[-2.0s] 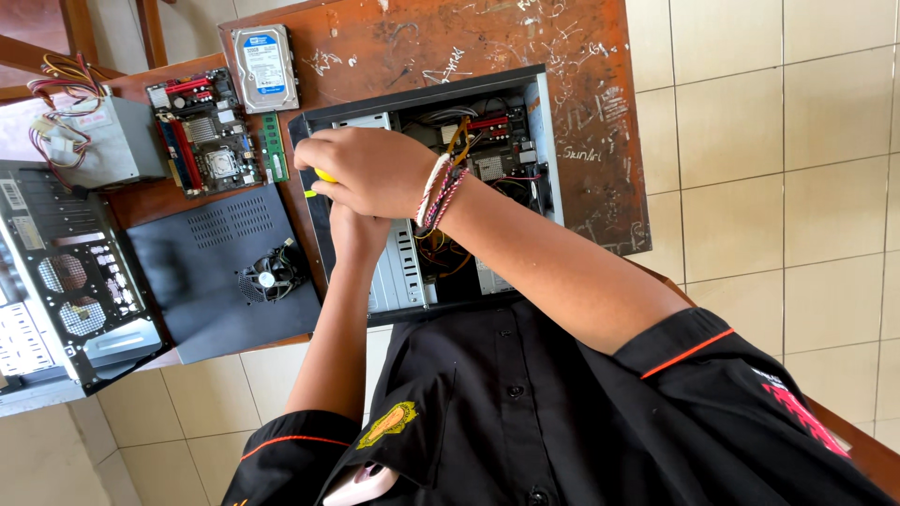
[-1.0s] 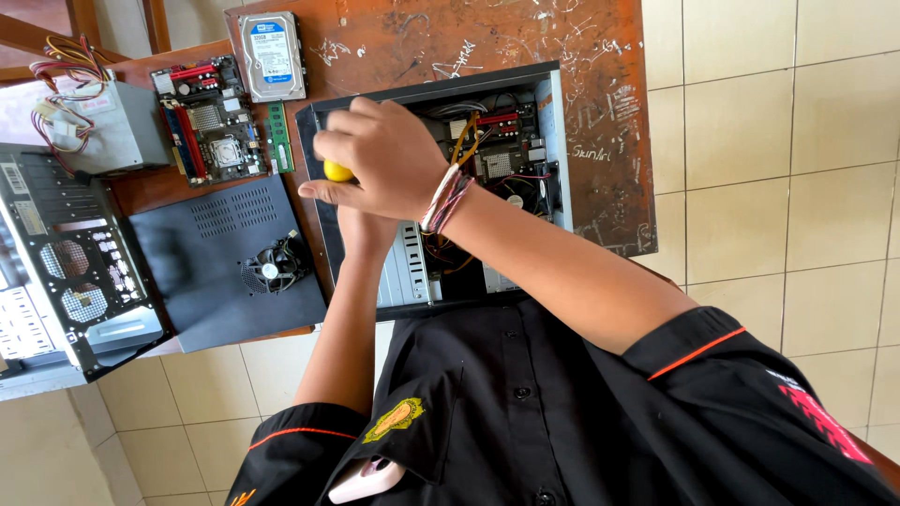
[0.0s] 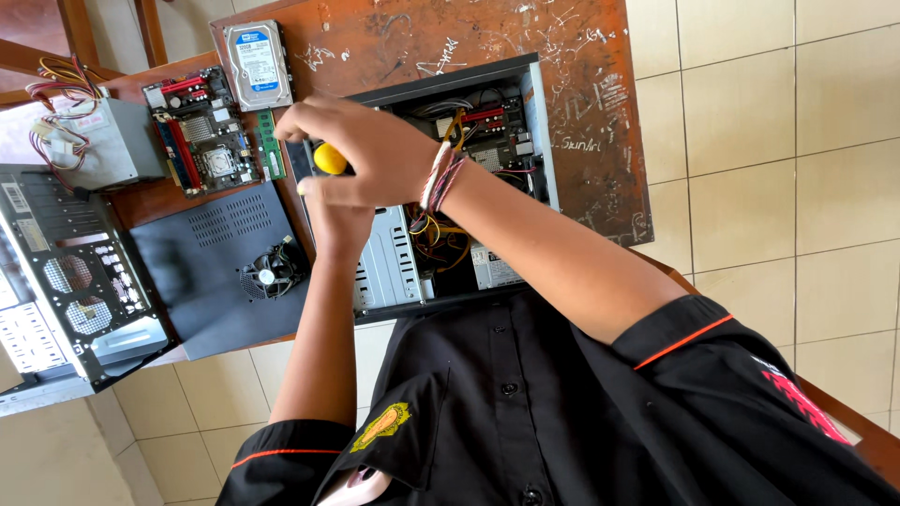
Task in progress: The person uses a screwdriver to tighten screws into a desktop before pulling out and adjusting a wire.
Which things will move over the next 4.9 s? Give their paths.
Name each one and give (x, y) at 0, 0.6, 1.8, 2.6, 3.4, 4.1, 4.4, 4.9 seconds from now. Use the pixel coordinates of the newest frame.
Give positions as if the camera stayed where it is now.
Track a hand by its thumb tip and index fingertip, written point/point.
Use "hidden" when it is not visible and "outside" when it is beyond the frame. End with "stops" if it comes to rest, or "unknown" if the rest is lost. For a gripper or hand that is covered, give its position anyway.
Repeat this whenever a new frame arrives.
yellow and black screwdriver: (333, 162) (329, 166) (353, 171) (325, 168) (314, 171) (305, 173) stops
left hand: (377, 185)/(373, 184) (384, 184)/(384, 187) (363, 188)/(362, 194) (338, 202)/(345, 176) (356, 188)/(349, 187) (332, 187)/(317, 191) (348, 195)/(347, 191) (345, 190)/(348, 180)
right hand: (304, 189)/(281, 145) (305, 181)/(306, 159) (339, 154)/(355, 148) (290, 174)/(328, 160) (290, 160)/(322, 156) (266, 203)/(321, 166) (315, 161)/(323, 169) (326, 196)/(319, 181)

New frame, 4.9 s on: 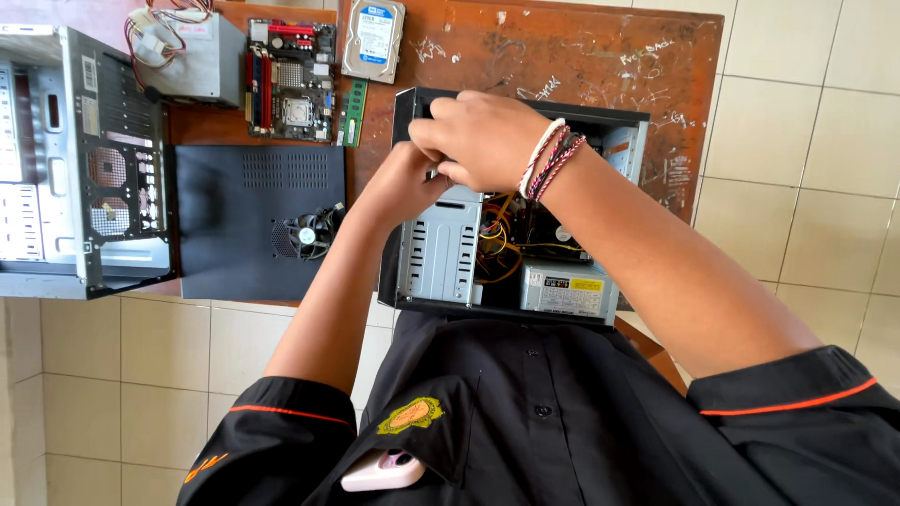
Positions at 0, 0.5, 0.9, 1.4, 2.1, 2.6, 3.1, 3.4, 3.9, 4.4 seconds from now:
yellow and black screwdriver: (431, 149) (430, 152) (435, 153) (409, 145) (368, 169) (373, 165) (459, 166) (470, 171) stops
left hand: (449, 174)/(455, 166) (454, 167)/(446, 134) (447, 174)/(439, 172) (438, 159)/(437, 159) (380, 168)/(400, 183) (383, 165)/(387, 139) (469, 192)/(459, 176) (471, 190)/(467, 177) stops
right hand: (443, 172)/(447, 156) (421, 169)/(428, 140) (411, 168)/(441, 137) (450, 147)/(438, 103) (449, 214)/(498, 185) (455, 214)/(497, 179) stops

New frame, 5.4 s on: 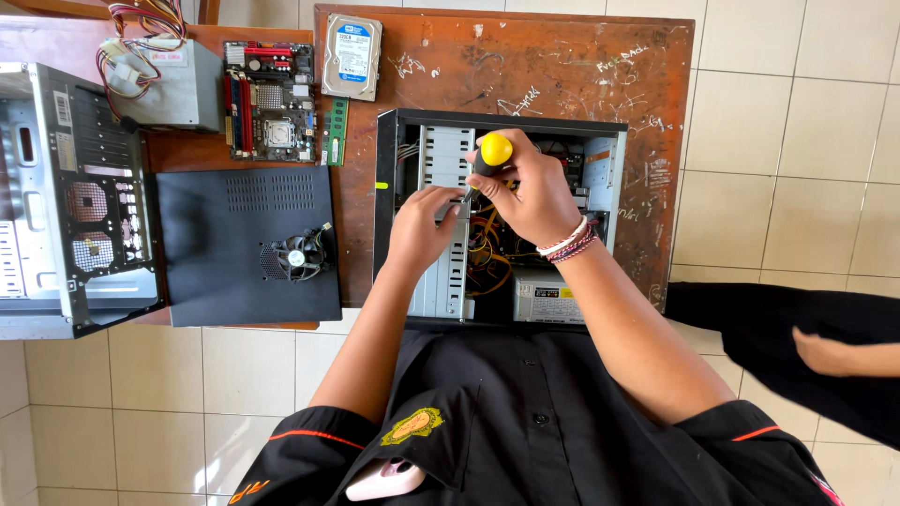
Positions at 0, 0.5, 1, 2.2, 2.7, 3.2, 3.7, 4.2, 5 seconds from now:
left hand: (454, 209)/(463, 193) (459, 204)/(460, 200) (447, 201)/(463, 183) (493, 194)/(488, 166) (493, 195)/(488, 171) (485, 200)/(474, 166) (482, 194)/(480, 179) (506, 184)/(510, 164) (526, 185)/(529, 163)
right hand: (469, 172)/(480, 143) (459, 175)/(469, 147) (454, 185)/(480, 164) (458, 181)/(486, 160) (463, 181)/(481, 166) (451, 192)/(478, 163) (459, 191)/(480, 170) (460, 179)/(475, 160) (468, 153)/(501, 173)

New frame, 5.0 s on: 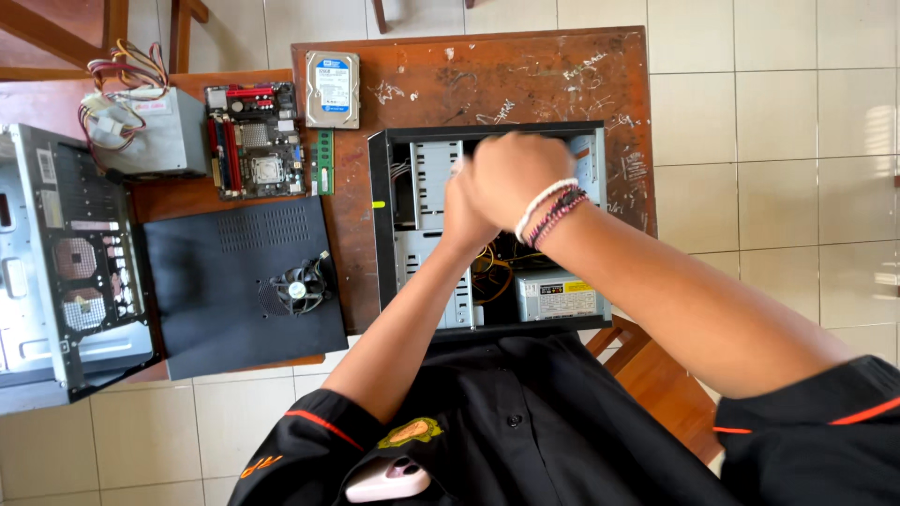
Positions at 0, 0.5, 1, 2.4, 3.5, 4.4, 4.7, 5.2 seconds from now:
left hand: (518, 189)/(518, 168) (512, 199)/(515, 180) (527, 231)/(530, 213) (488, 207)/(484, 183) (450, 196)/(453, 169) (445, 205)/(450, 177) (447, 205)/(458, 181) (448, 215)/(466, 190)
right hand: (464, 162)/(496, 178) (484, 157)/(497, 175) (460, 159)/(490, 162) (488, 159)/(526, 196) (429, 178)/(437, 159) (426, 178)/(439, 171) (432, 166)/(466, 172) (429, 181)/(448, 173)

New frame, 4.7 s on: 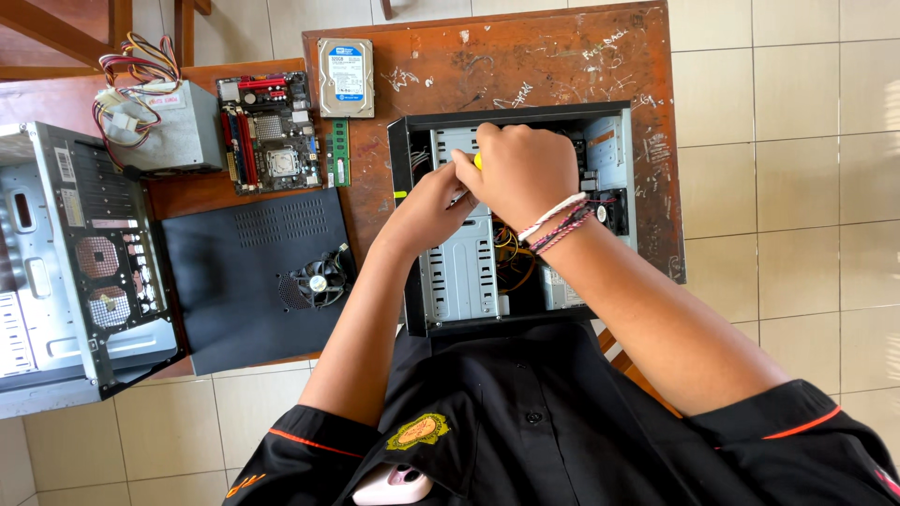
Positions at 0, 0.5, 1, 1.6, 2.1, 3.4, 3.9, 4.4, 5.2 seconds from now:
yellow and black screwdriver: (477, 163) (469, 168) (472, 159) (467, 156) (473, 159) (504, 153) (504, 157) (502, 155) (495, 156)
left hand: (472, 194)/(484, 170) (476, 205)/(494, 178) (465, 190)/(480, 173) (481, 183)/(471, 149) (479, 182)/(469, 152) (504, 176)/(507, 160) (500, 178)/(505, 157) (496, 181)/(510, 176) (523, 180)/(522, 170)
right hand: (462, 154)/(497, 159) (460, 170)/(478, 161) (464, 175)/(485, 152) (445, 158)/(491, 157) (460, 166)/(480, 150) (492, 138)/(506, 148) (490, 143)/(508, 154) (515, 161)/(525, 153) (503, 168)/(513, 150)

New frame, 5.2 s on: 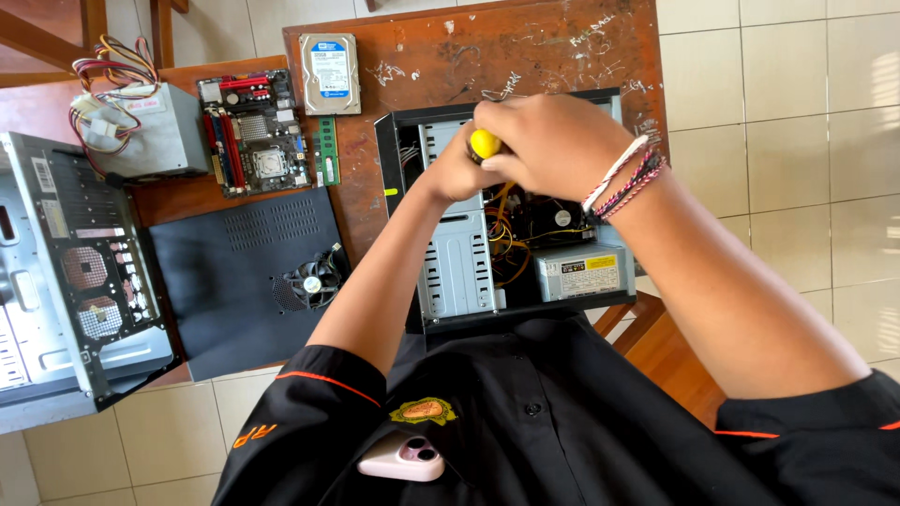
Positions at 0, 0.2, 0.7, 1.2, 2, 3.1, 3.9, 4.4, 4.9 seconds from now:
yellow and black screwdriver: (484, 145) (497, 153) (497, 150) (484, 153) (469, 154) (425, 278) (427, 321) (436, 324) (447, 317)
left hand: (513, 169)/(512, 158) (509, 174)/(514, 169) (497, 173)/(496, 150) (495, 175)/(486, 148) (473, 180)/(488, 157) (425, 270)/(448, 265) (429, 308)/(442, 314) (443, 317)/(454, 317) (462, 314)/(460, 320)
right hand: (492, 157)/(502, 138) (481, 161)/(520, 149) (474, 153)/(503, 131) (471, 151)/(513, 168) (457, 158)/(484, 145) (542, 283)/(529, 262) (513, 245)/(503, 238) (529, 239)/(512, 225) (514, 212)/(501, 216)

